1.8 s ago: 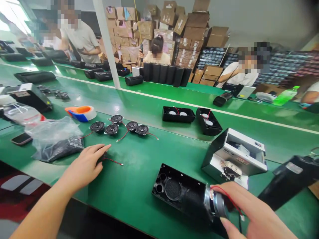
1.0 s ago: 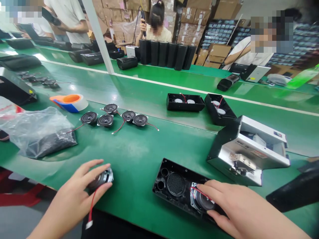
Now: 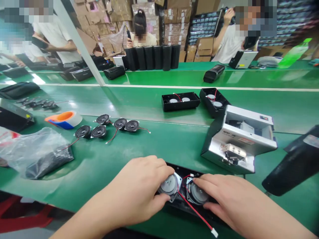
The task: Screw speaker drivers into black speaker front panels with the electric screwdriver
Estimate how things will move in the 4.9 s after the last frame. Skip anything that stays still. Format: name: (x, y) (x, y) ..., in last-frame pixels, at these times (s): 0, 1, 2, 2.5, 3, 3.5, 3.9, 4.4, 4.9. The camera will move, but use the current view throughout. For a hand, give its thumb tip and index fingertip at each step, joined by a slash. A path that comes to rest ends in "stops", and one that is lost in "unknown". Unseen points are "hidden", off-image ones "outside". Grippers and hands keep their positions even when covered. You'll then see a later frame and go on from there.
left hand: (163, 196)/(173, 180) (169, 189)/(173, 179) (171, 193)/(174, 178) (172, 194)/(173, 180) (172, 197)/(174, 181) (173, 195)/(173, 180) (170, 196)/(174, 177) (170, 192)/(174, 178) (171, 186)/(178, 174)
right hand: (212, 201)/(195, 188) (207, 201)/(195, 188) (209, 199)/(196, 186) (210, 200)/(197, 189) (209, 204)/(200, 193) (207, 204)/(197, 189) (202, 203)/(194, 186) (201, 204)/(192, 185) (217, 203)/(210, 186)

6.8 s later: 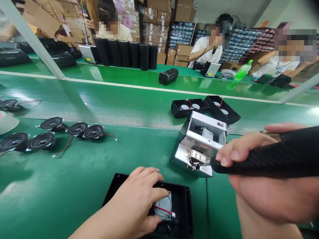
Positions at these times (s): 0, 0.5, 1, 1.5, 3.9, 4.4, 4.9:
black electric screwdriver: (277, 156) (256, 136) (258, 139) (234, 180) hidden hidden outside
left hand: (159, 215)/(167, 201) (160, 219)/(166, 200) (162, 222)/(166, 200) (164, 225)/(168, 200) unknown
right hand: outside/(266, 131) (279, 151)/(228, 125) (289, 163)/(223, 119) (288, 205)/(206, 158) unknown

